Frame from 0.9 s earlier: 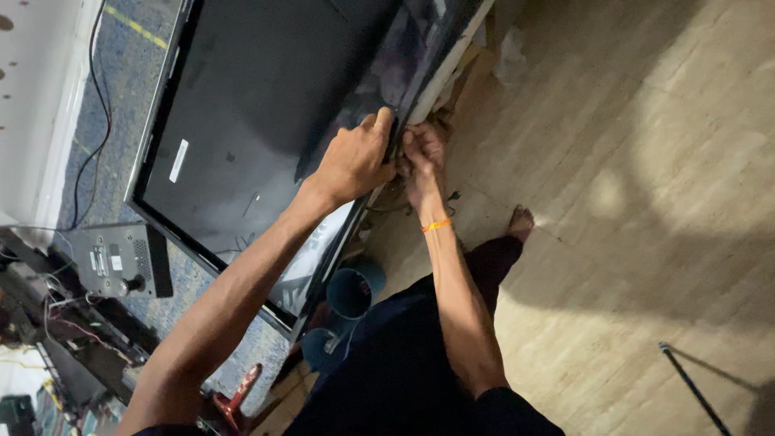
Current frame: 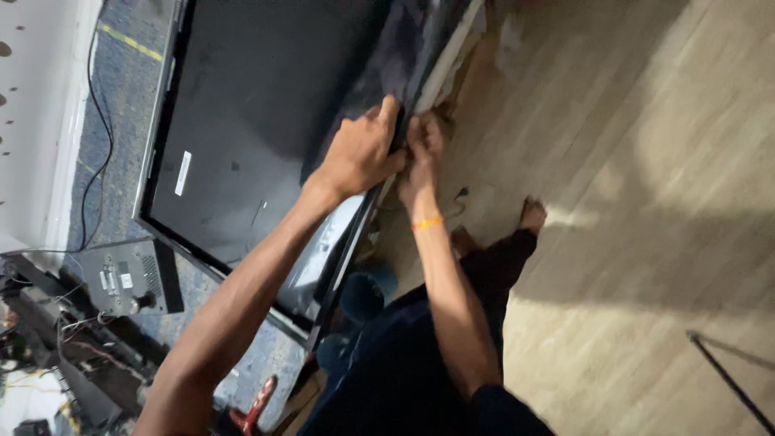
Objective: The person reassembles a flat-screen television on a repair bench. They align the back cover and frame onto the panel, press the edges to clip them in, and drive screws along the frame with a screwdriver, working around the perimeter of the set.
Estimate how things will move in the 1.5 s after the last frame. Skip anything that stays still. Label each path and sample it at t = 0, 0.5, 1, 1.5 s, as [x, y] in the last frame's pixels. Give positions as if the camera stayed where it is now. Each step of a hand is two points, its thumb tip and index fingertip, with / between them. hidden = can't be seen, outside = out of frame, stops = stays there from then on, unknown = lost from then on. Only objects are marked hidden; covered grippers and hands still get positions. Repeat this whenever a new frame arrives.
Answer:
right hand: [412, 118]/[412, 123] [419, 111]/[415, 116] [415, 101]/[414, 109] [414, 95]/[411, 107]

